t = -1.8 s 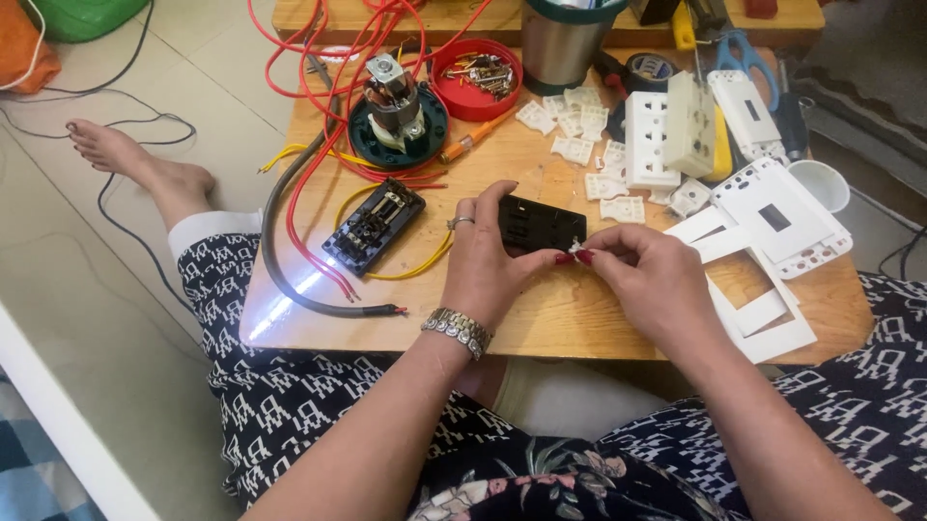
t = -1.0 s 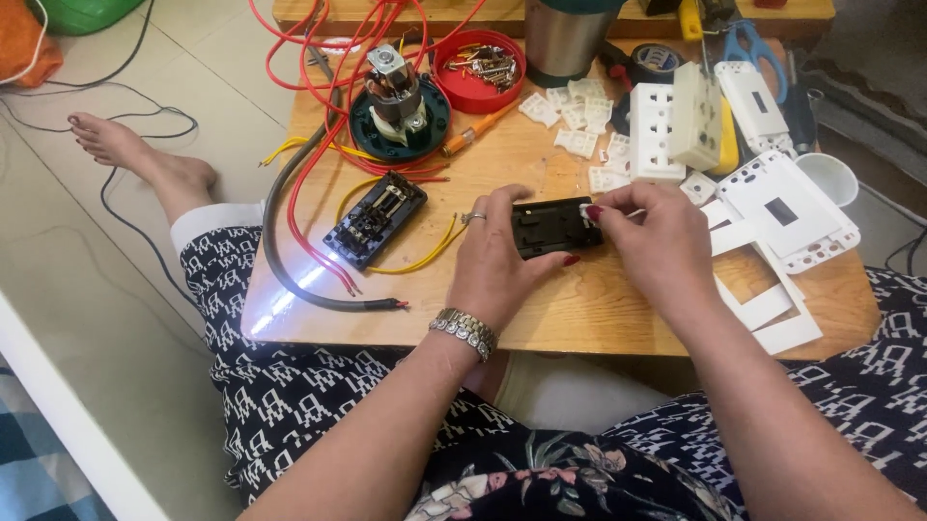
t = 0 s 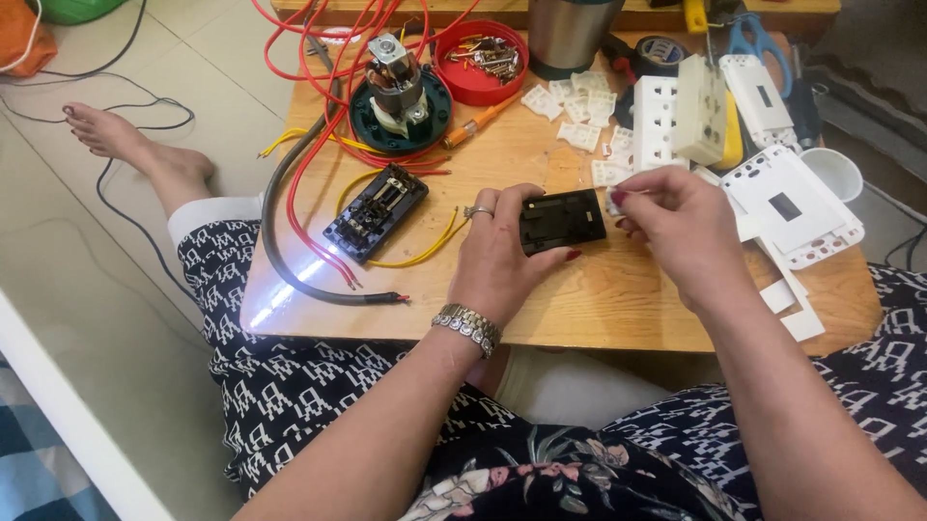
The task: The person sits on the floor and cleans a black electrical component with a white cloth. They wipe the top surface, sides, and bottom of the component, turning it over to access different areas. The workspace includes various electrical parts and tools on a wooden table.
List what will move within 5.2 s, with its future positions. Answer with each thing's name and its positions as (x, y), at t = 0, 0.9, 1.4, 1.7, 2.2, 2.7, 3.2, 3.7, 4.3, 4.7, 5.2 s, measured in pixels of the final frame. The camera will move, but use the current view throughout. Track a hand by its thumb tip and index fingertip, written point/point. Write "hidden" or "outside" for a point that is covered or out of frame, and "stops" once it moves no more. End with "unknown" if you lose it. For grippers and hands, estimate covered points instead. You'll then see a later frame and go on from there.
black rectangular electrical component: (561, 221) (559, 222) (556, 220) (555, 219) (555, 221) (559, 219) (559, 221) (557, 223) (566, 204) (559, 202) (569, 189)
small white cloth wad: (613, 201) (585, 208) (590, 221) (583, 203) (589, 222) (594, 194) (611, 199) (596, 214) (602, 159) (599, 162) (614, 148)
left hand: (567, 256)/(538, 191) (566, 257)/(536, 194) (564, 254)/(535, 192) (564, 253)/(532, 191) (560, 254)/(533, 193) (562, 254)/(534, 192) (564, 253)/(534, 192) (562, 253)/(535, 191) (579, 230)/(553, 193) (571, 219)/(550, 197) (552, 175)/(571, 232)
right hand: (625, 206)/(621, 191) (604, 213)/(594, 202) (616, 224)/(607, 222) (597, 211)/(595, 200) (612, 227)/(605, 225) (610, 204)/(607, 198) (625, 206)/(625, 202) (604, 225)/(608, 224) (611, 153)/(612, 152) (610, 155)/(611, 158) (624, 142)/(626, 144)

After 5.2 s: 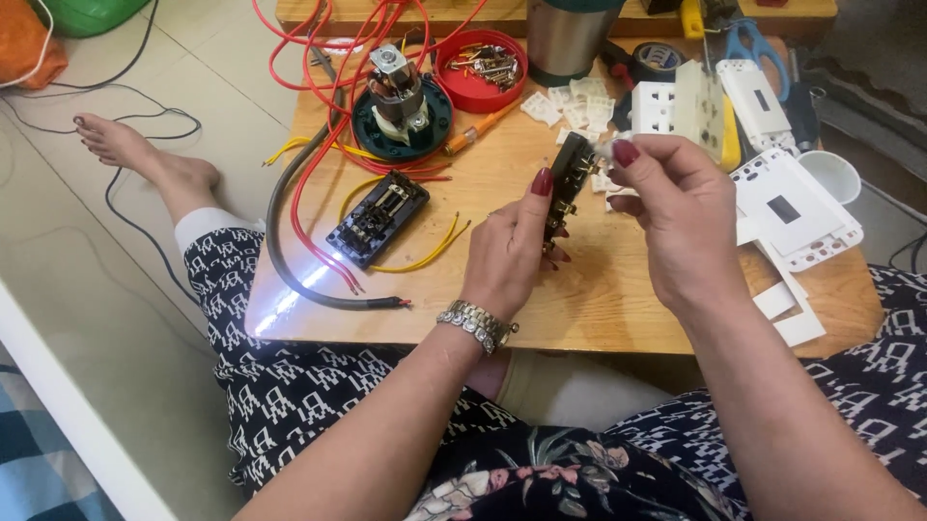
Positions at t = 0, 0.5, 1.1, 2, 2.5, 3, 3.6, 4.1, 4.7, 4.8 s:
black rectangular electrical component: (563, 191) (570, 215) (549, 204) (540, 196) (547, 203) (547, 204) (548, 207) (541, 204) (535, 196) (528, 196)
small white cloth wad: (607, 151) (570, 147) (558, 145) (537, 184) (558, 150) (558, 155) (552, 155) (544, 159) (573, 147) (552, 160)
left hand: (545, 177)/(567, 234) (533, 194)/(573, 247) (520, 195)/(553, 242) (519, 181)/(544, 223) (521, 188)/(553, 246) (521, 187)/(554, 254) (523, 188)/(555, 263) (508, 182)/(556, 250) (496, 177)/(553, 234) (491, 181)/(545, 219)
right hand: (617, 144)/(619, 146) (588, 147)/(585, 145) (573, 148)/(574, 150) (546, 197)/(552, 195) (578, 164)/(567, 147) (571, 165)/(567, 153) (564, 162)/(559, 158) (556, 164)/(553, 153) (576, 165)/(586, 141) (560, 174)/(561, 152)

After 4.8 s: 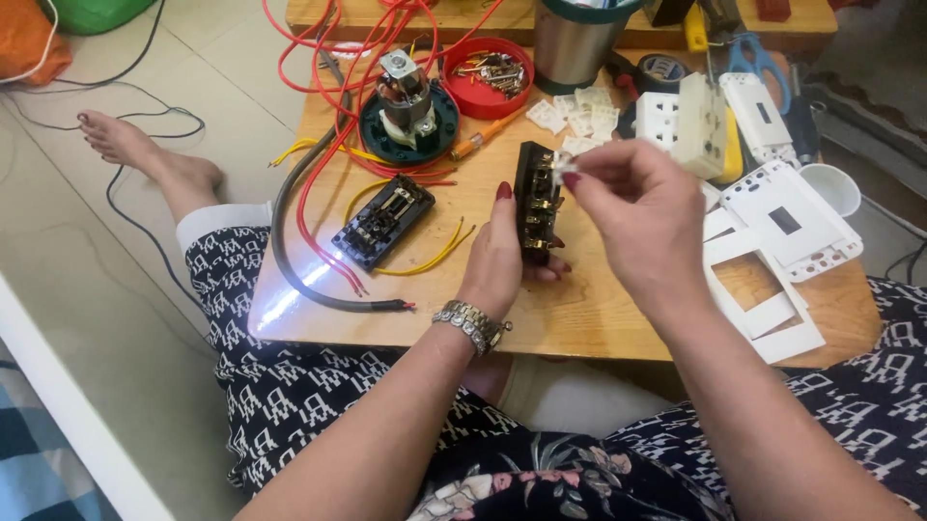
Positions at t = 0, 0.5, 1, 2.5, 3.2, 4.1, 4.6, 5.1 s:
black rectangular electrical component: (537, 203) (544, 212) (543, 212) (519, 200) (555, 183) (559, 216) (568, 219) (566, 222)
small white cloth wad: (563, 168) (544, 190) (542, 195) (511, 207) (596, 184) (592, 216) (584, 226) (572, 237)
left hand: (502, 187)/(553, 226) (516, 187)/(565, 253) (514, 187)/(563, 252) (503, 181)/(521, 193) (561, 200)/(552, 180) (544, 247)/(540, 200) (535, 241)/(555, 205) (532, 238)/(551, 205)
right hand: (571, 182)/(573, 160) (565, 204)/(553, 191) (574, 200)/(553, 190) (531, 214)/(522, 205) (612, 191)/(611, 174) (608, 220)/(608, 214) (592, 237)/(593, 232) (580, 243)/(580, 237)

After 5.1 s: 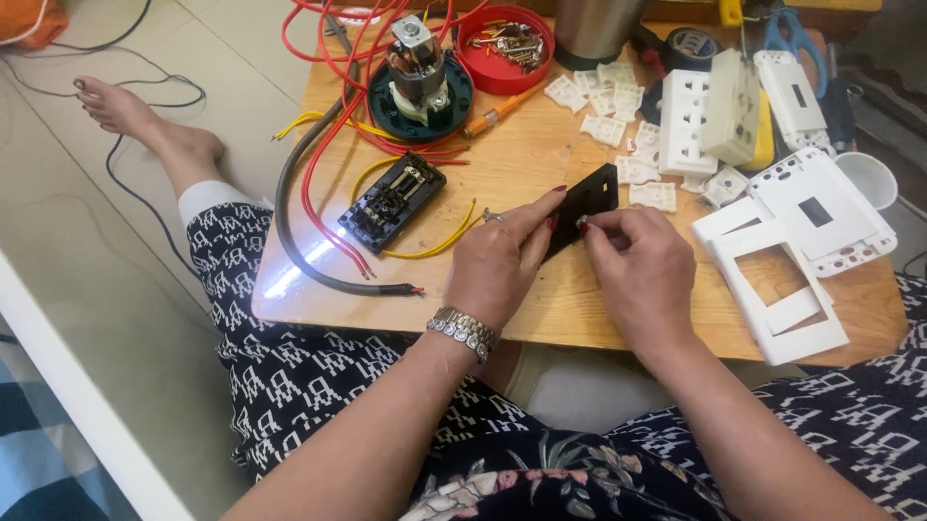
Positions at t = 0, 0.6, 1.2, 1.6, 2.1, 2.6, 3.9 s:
small white cloth wad: (584, 224) (578, 224) (579, 198) (581, 221) (569, 229) (561, 237) (600, 220)
right hand: (592, 230)/(592, 224) (583, 230)/(587, 226) (586, 198)/(583, 193) (595, 230)/(589, 222) (584, 235)/(577, 227) (566, 250)/(564, 245) (616, 224)/(599, 219)

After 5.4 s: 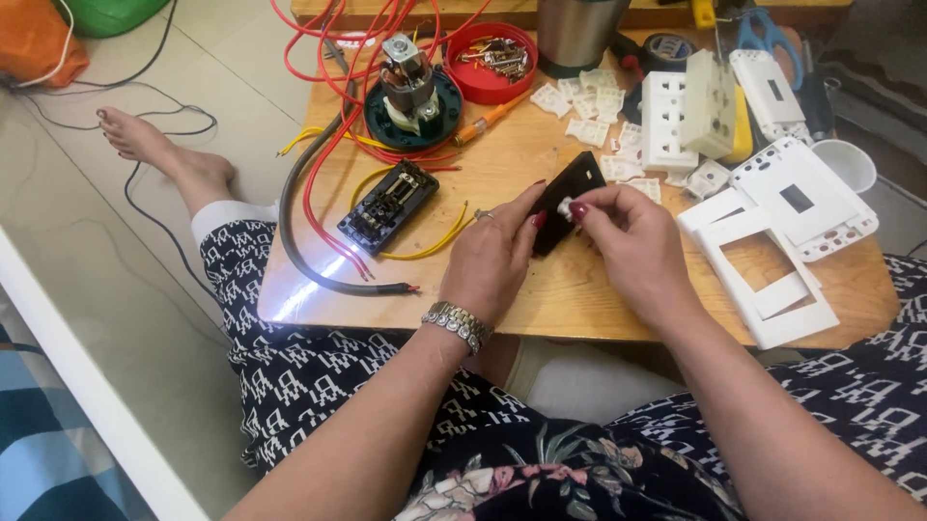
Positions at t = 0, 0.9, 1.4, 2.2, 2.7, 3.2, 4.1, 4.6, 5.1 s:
small white cloth wad: (566, 208) (546, 223) (540, 217) (548, 227) (561, 231) (559, 205) (562, 190) stops
left hand: (534, 223)/(542, 180) (554, 253)/(537, 177) stops
right hand: (580, 214)/(571, 209) (557, 232)/(553, 224) (552, 215)/(551, 208) (560, 233)/(565, 231) (571, 241)/(569, 235) (572, 207)/(576, 203) (580, 197)/(572, 193) (579, 187)/(573, 180) (572, 193)/(573, 185)

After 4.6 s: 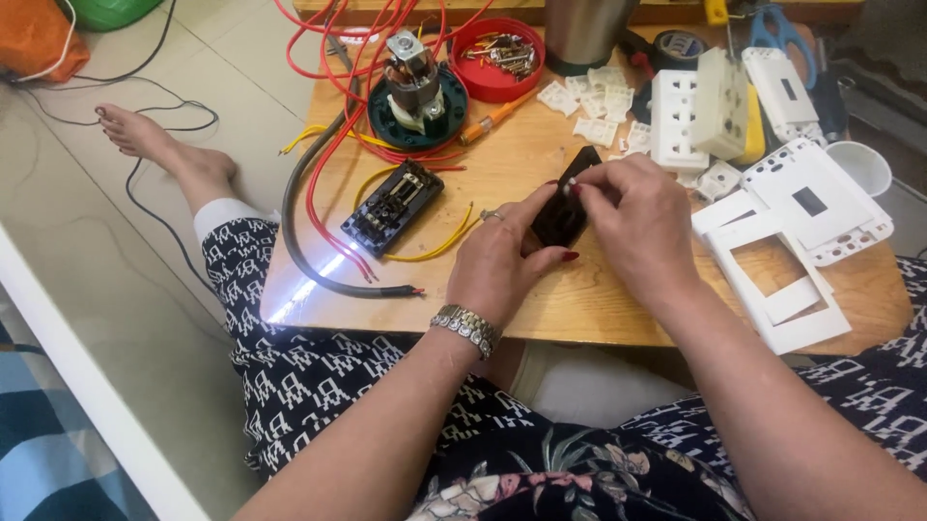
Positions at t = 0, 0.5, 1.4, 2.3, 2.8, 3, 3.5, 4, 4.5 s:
small white cloth wad: (569, 187) (568, 191) (583, 168) (570, 175) (564, 192) (571, 188) (565, 201) (547, 223) (546, 224)
right hand: (586, 190)/(580, 183) (579, 196)/(580, 188) (596, 173)/(596, 167) (575, 182)/(574, 184) (571, 202)/(569, 200) (580, 195)/(579, 193) (574, 212)/(573, 208) (557, 236)/(559, 229) (561, 231)/(558, 229)

